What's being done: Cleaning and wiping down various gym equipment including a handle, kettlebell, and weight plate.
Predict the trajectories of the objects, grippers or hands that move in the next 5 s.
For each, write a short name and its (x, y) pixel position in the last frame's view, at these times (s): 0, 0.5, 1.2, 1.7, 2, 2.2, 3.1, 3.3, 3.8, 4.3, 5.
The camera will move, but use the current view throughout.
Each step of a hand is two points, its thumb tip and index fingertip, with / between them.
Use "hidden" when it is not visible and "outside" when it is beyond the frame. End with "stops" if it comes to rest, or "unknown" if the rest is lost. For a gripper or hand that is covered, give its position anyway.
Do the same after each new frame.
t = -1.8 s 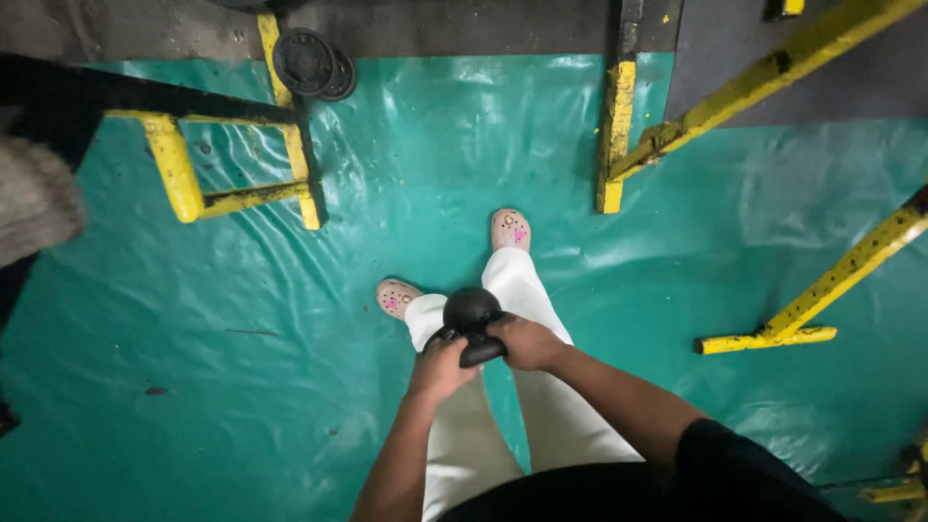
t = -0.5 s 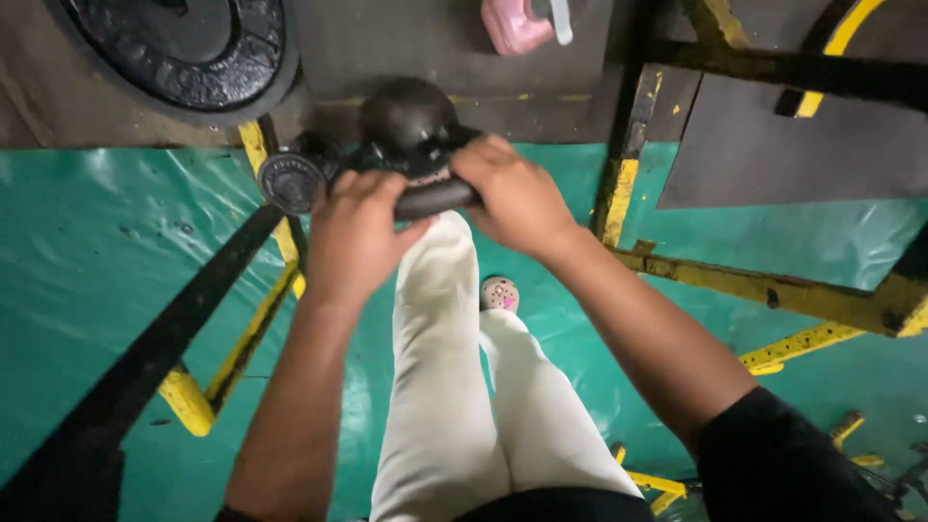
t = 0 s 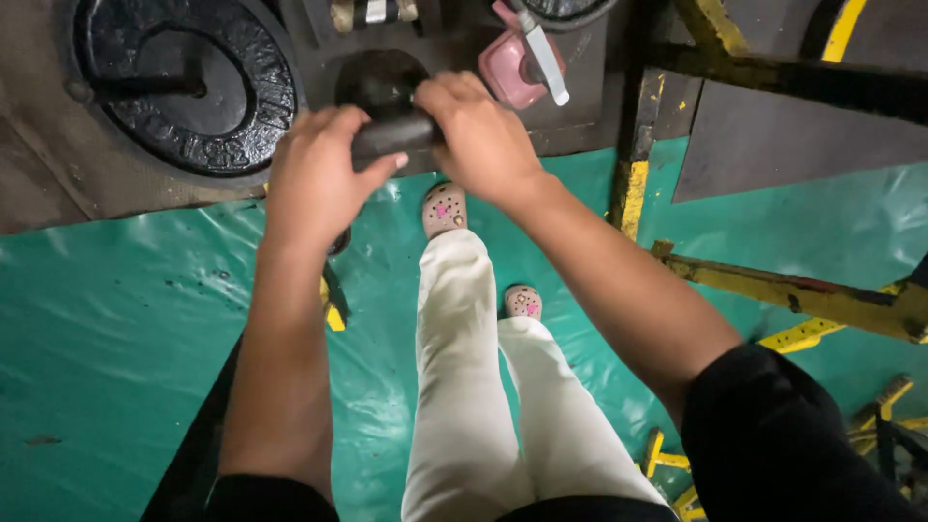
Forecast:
black kettlebell: (384, 104) (364, 119) hidden hidden hidden hidden hidden hidden outside stops
black plate dumbbell: (338, 239) (338, 239) (338, 239) (328, 237) (420, 267) (472, 297) (486, 456) outside outside hidden hidden
left hand: (398, 163)/(364, 130) (393, 145)/(347, 65) (274, 214)/(206, 191) (348, 236)/(315, 225) (429, 265)/(403, 253) (475, 290)/(448, 278) (488, 424)/(455, 398) (493, 504)/(454, 457) outside outside unknown
right hand: (450, 141)/(426, 100) (449, 137)/(440, 70) (380, 243)/(366, 198) (353, 239)/(358, 208) (438, 261)/(453, 242) (483, 289)/(497, 274) (504, 426)/(514, 409) (512, 499)/(525, 472) outside outside unknown

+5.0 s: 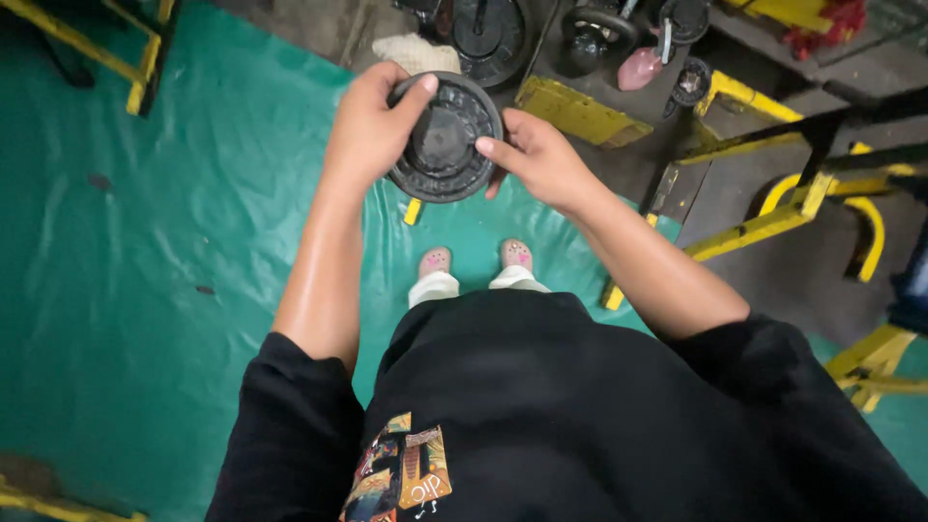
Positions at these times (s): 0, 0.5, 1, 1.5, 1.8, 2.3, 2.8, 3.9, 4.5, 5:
black plate dumbbell: (442, 138) (428, 88) (447, 85) (451, 83) (445, 85) (438, 83) (447, 75) stops
beige cleaning cloth: (416, 55) (416, 55) (416, 55) (416, 55) (416, 55) (476, 62) (478, 64) (478, 82) (485, 96) (538, 167)
left hand: (431, 82)/(411, 98) (409, 27)/(395, 40) (425, 22)/(406, 47) (426, 13)/(413, 36) (417, 22)/(402, 36) (404, 8)/(388, 18) (411, 10)/(397, 25) (399, 11)/(392, 28) (399, 5)/(392, 26) (397, 6)/(390, 20)
right hand: (479, 143)/(475, 144) (461, 87)/(457, 92) (478, 77)/(464, 80) (483, 70)/(469, 72) (482, 70)/(479, 79) (485, 62)/(487, 63) (455, 80)/(472, 61) (468, 94)/(480, 101) (491, 114)/(474, 120) (552, 136)/(553, 154)

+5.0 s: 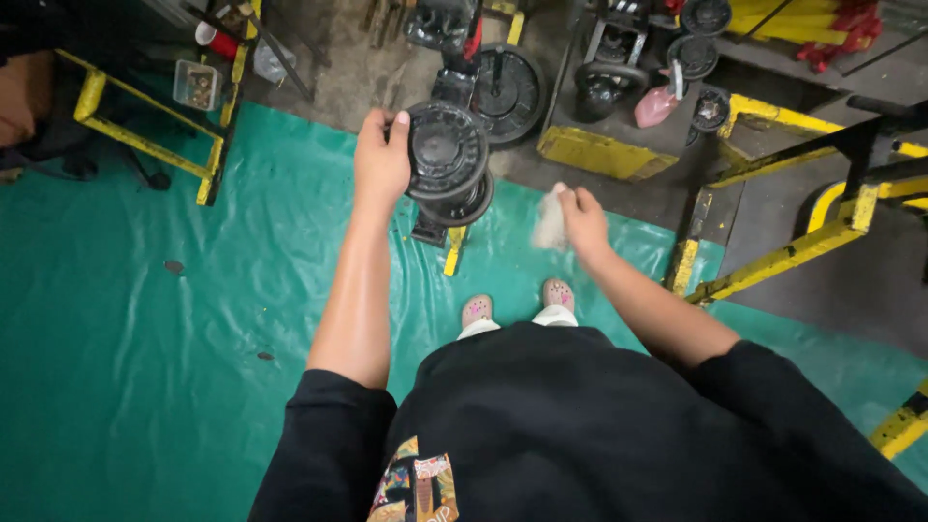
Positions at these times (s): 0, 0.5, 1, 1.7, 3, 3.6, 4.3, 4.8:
black plate dumbbell: (445, 161) (447, 161) (455, 153) (455, 136) (357, 181) stops
beige cleaning cloth: (550, 222) (499, 242) (492, 240) (500, 237) (539, 217) (548, 217) (550, 249) (534, 261)
left hand: (402, 115)/(399, 125) (398, 117)/(401, 125) (418, 99)/(414, 113) (432, 76)/(426, 90) (503, 194)/(506, 151) (500, 196)/(505, 155) (515, 275)/(510, 225) (514, 289)/(495, 233)
right hand: (558, 193)/(562, 208) (477, 207)/(501, 200) (477, 199)/(495, 199) (476, 195)/(493, 193) (519, 192)/(525, 147) (528, 202)/(540, 156) (538, 232)/(543, 203) (527, 255)/(529, 228)

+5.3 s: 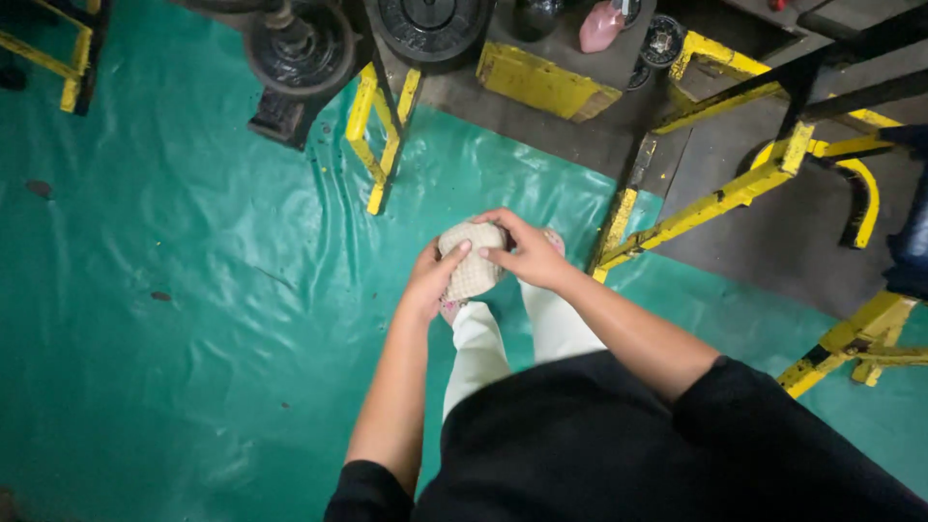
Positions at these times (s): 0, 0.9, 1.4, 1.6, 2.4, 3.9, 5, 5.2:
beige cleaning cloth: (470, 258) (486, 239) (486, 237) (488, 237) (506, 264) (602, 362) (706, 335) (723, 327)
pink spray bottle: (603, 25) (603, 25) (592, 71) (602, 70) (535, 265) outside outside (890, 499)
left hand: (466, 244)/(463, 232) (495, 247)/(481, 237) (490, 253)/(483, 236) (492, 259)/(486, 238) (532, 291)/(498, 258) (634, 332)/(609, 315) (737, 306)/(717, 297) (747, 294)/(727, 292)
right hand: (480, 252)/(477, 221) (600, 96)/(612, 94) (612, 66)/(623, 55) (629, 73)/(633, 57) (533, 293)/(546, 284) (654, 464)/(649, 431) (718, 405)/(734, 378) (745, 386)/(762, 365)

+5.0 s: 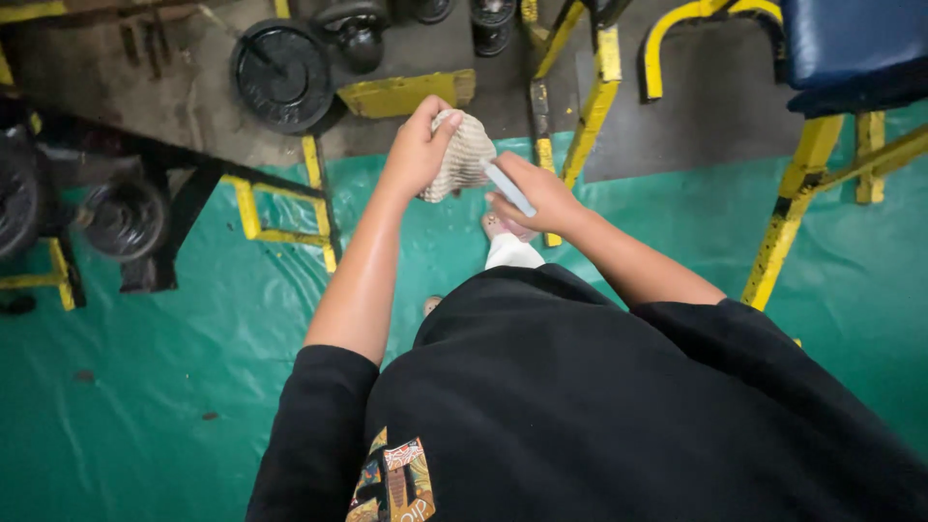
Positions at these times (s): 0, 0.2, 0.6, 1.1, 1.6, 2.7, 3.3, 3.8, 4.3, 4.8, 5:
black plate dumbbell: (65, 212) (65, 212) (65, 212) (65, 212) (65, 212) (65, 212) (65, 212) (44, 224) (14, 227) (4, 231) outside
beige cleaning cloth: (460, 154) (483, 142) (487, 139) (437, 172) (435, 171) (397, 185) (226, 97) outside outside outside outside
pink spray bottle: (510, 200) (548, 183) (608, 110) (633, 33) (641, 32) (507, 104) stops
left hand: (457, 116)/(450, 119) (473, 103)/(469, 112) (484, 105)/(476, 111) (430, 142)/(424, 147) (424, 141)/(417, 146) (369, 145)/(366, 149) (85, 170)/outside (31, 211)/outside (18, 214)/outside (26, 215)/outside (21, 218)/outside
right hand: (490, 202)/(488, 173) (525, 179)/(530, 155) (623, 69)/(650, 69) (644, 22)/outside (646, 22)/outside (383, 186)/(366, 167) (221, 101)/(201, 21) (86, 229)/outside outside outside outside

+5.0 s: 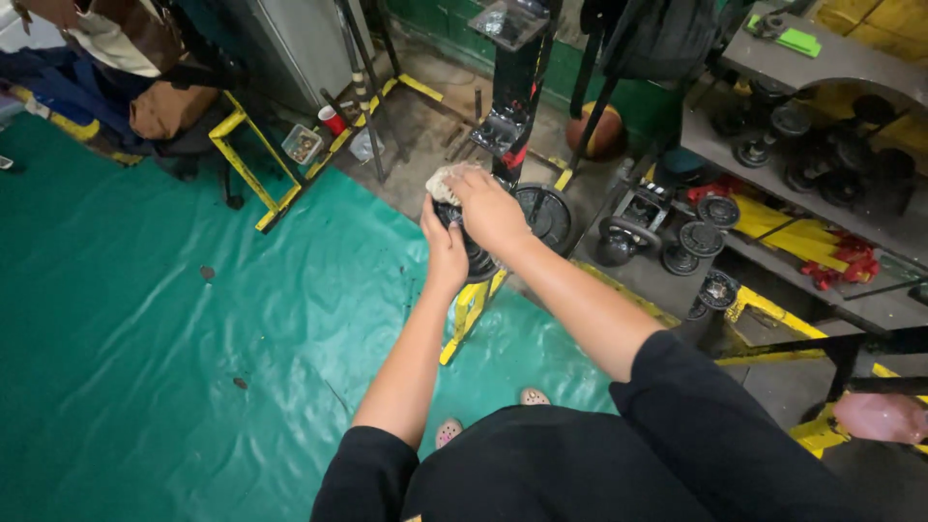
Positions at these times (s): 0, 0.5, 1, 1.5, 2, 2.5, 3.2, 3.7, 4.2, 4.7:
beige cleaning cloth: (450, 184) (467, 201) (467, 201) (471, 209) (464, 182) (488, 203) (476, 182) (459, 193) (494, 189) (466, 193)
left hand: (454, 223)/(428, 195) (453, 222)/(435, 191) (456, 222)/(447, 192) (447, 219)/(442, 190) (452, 216)/(438, 192) (442, 214)/(434, 192) (449, 211)/(436, 188) (453, 212)/(445, 189) stops
right hand: (467, 205)/(450, 176) (493, 230)/(465, 208) (487, 231)/(458, 210) (484, 238)/(467, 217) (472, 192)/(465, 182) (496, 231)/(487, 208) (488, 202)/(477, 184) (475, 211)/(457, 196) (504, 214)/(491, 195) (487, 212)/(465, 194)

